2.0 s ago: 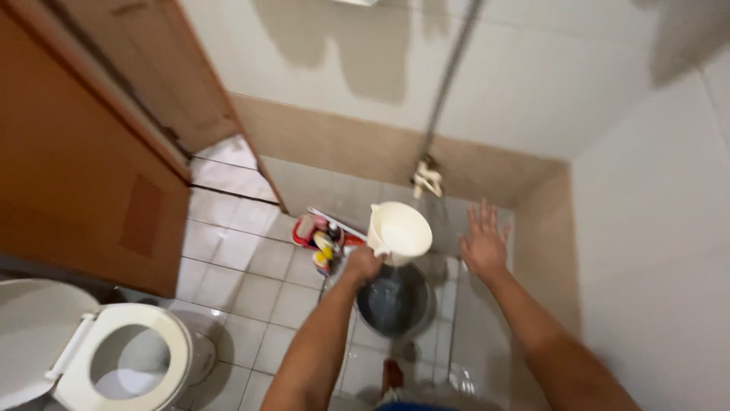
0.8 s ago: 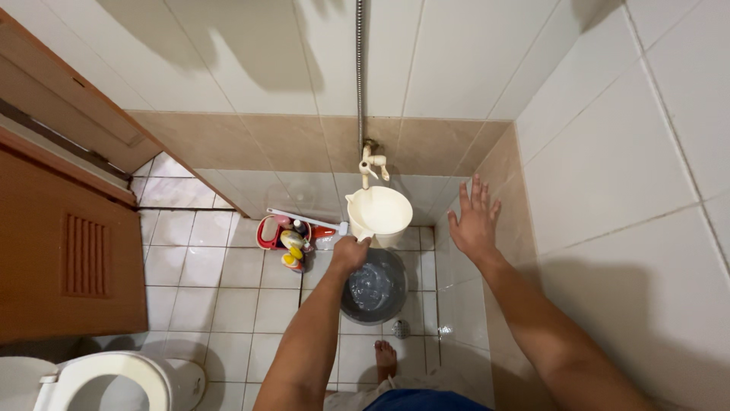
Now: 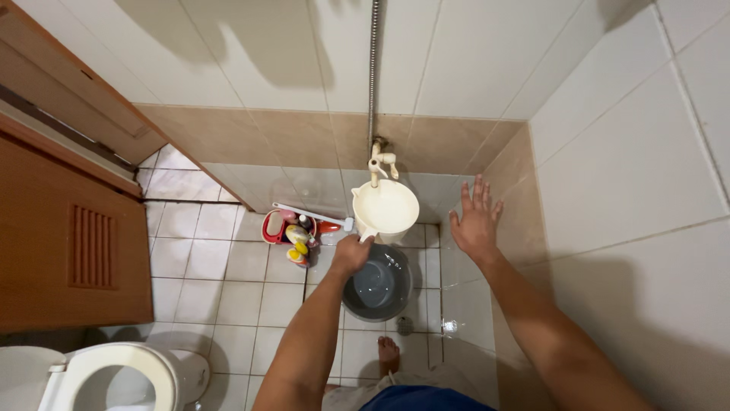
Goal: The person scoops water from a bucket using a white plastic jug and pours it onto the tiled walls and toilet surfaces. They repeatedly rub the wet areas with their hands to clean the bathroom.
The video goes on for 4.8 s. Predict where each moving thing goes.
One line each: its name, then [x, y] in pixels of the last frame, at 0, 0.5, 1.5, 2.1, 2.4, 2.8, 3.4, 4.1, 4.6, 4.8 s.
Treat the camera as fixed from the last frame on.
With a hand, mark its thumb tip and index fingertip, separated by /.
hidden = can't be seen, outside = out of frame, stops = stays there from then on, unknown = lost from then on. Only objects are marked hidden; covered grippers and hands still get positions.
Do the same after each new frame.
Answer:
white plastic jug with handle: [386, 209] [383, 208] [379, 209] [380, 207] [381, 208] [380, 211] [375, 224] [474, 334] [379, 361] [354, 324]
left hand: [371, 237]/[362, 244] [370, 235]/[360, 244] [368, 238]/[360, 246] [369, 236]/[362, 247] [371, 237]/[361, 247] [366, 240]/[357, 251] [355, 252]/[345, 262] [434, 347]/[413, 328] [338, 349]/[334, 354] [332, 326]/[322, 325]
right hand: [452, 212]/[466, 183] [450, 213]/[464, 183] [449, 220]/[462, 190] [451, 219]/[464, 189] [452, 219]/[464, 190] [456, 228]/[471, 198] [465, 289]/[488, 261] [519, 395]/[537, 361] outside/[515, 398] outside/[509, 400]

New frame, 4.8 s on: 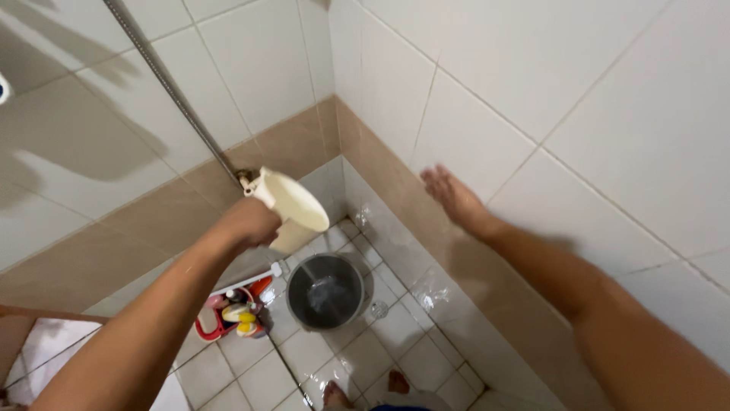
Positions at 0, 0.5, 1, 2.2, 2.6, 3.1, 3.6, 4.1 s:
white plastic jug with handle: [291, 212] [395, 97] [343, 180] [411, 128] [411, 106] [368, 166] [410, 140] [295, 191]
left hand: [277, 226]/[271, 233] [355, 103]/[363, 113] [328, 186]/[329, 190] [414, 182]/[406, 178] [389, 136]/[378, 143] [375, 202]/[370, 199] [409, 191]/[407, 183] [287, 208]/[285, 218]
right hand: [445, 206]/[424, 184] [454, 117]/[438, 79] [489, 237]/[467, 214] [511, 203]/[482, 187] [532, 172]/[517, 140] [530, 236]/[508, 213] [580, 235]/[609, 211] [622, 327]/[662, 307]

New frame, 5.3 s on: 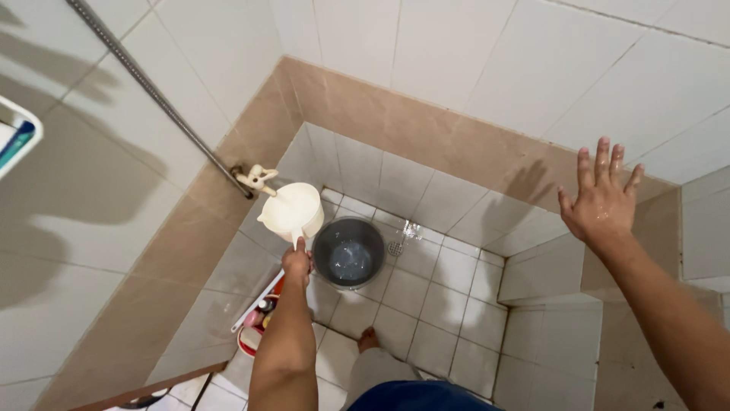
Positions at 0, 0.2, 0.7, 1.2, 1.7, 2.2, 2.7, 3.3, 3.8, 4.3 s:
white plastic jug with handle: [292, 212] [292, 215] [289, 214] [291, 210] [290, 209] [292, 210] [293, 208] [293, 215] [303, 216] [357, 203]
left hand: [301, 239]/[306, 249] [300, 239]/[305, 249] [298, 238]/[302, 248] [298, 237]/[302, 248] [297, 237]/[300, 248] [298, 237]/[302, 247] [299, 236]/[303, 246] [298, 243]/[298, 256] [306, 246]/[308, 257] [348, 235]/[346, 247]
right hand: [561, 192]/[585, 150] [562, 193]/[586, 152] [587, 190]/[616, 153] [609, 199]/[640, 165] [611, 203]/[642, 172] [617, 208]/[646, 175] [612, 219]/[642, 187] [613, 221]/[646, 190] [519, 225]/[542, 193] [576, 246]/[601, 216]

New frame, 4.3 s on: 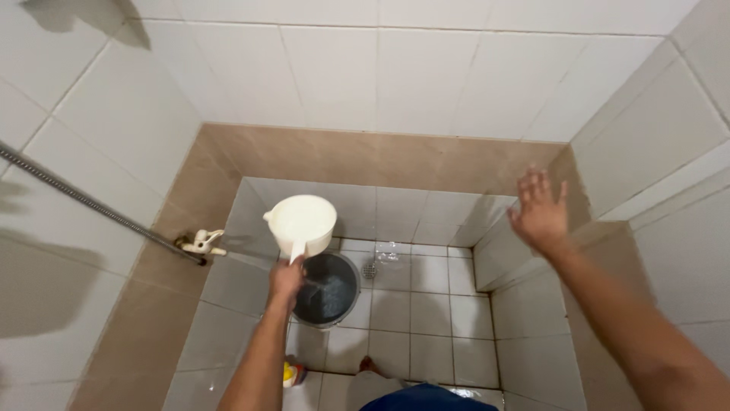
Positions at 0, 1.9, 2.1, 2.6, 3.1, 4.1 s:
white plastic jug with handle: [302, 225] [668, 69] [515, 139] [605, 61] [523, 176] [473, 175]
left hand: [302, 258]/[303, 270] [609, 33]/[610, 33] [499, 89]/[514, 94] [522, 38]/[538, 49] [539, 132]/[547, 142] [498, 204]/[496, 206]
right hand: [509, 206]/[521, 173] outside [594, 131]/[669, 92] [553, 111]/[625, 91] unknown

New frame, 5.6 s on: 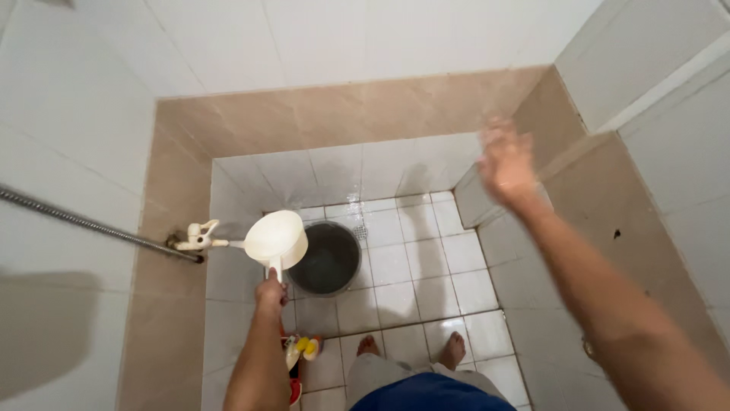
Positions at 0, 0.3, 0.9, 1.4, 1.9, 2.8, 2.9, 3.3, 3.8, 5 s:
white plastic jug with handle: [276, 240] [269, 236] [275, 233] [275, 233] [273, 236] [274, 240] [273, 239] [273, 240] [271, 231] [259, 226]
right hand: [482, 159]/[486, 128] [380, 179]/[384, 145] [347, 200]/[347, 171] [354, 201]/[355, 172] [357, 202]/[361, 171] [360, 203]/[364, 173] [360, 203]/[364, 174] [365, 206]/[368, 177] [363, 207]/[366, 177] [372, 211]/[375, 182]

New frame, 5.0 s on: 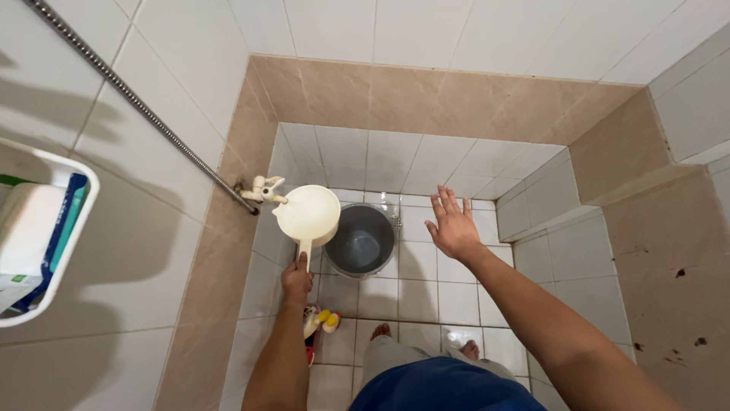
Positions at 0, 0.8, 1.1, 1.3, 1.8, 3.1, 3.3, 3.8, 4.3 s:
white plastic jug with handle: [308, 215] [311, 216] [312, 215] [314, 217] [325, 218] outside outside outside outside
left hand: [304, 253]/[311, 266] [310, 254]/[312, 267] [312, 254]/[314, 270] [312, 254]/[315, 271] [321, 255]/[321, 270] outside outside outside outside
right hand: [427, 223]/[435, 195] [436, 228]/[444, 200] [437, 230]/[445, 202] [439, 231]/[446, 203] [471, 243]/[481, 216] outside outside outside outside

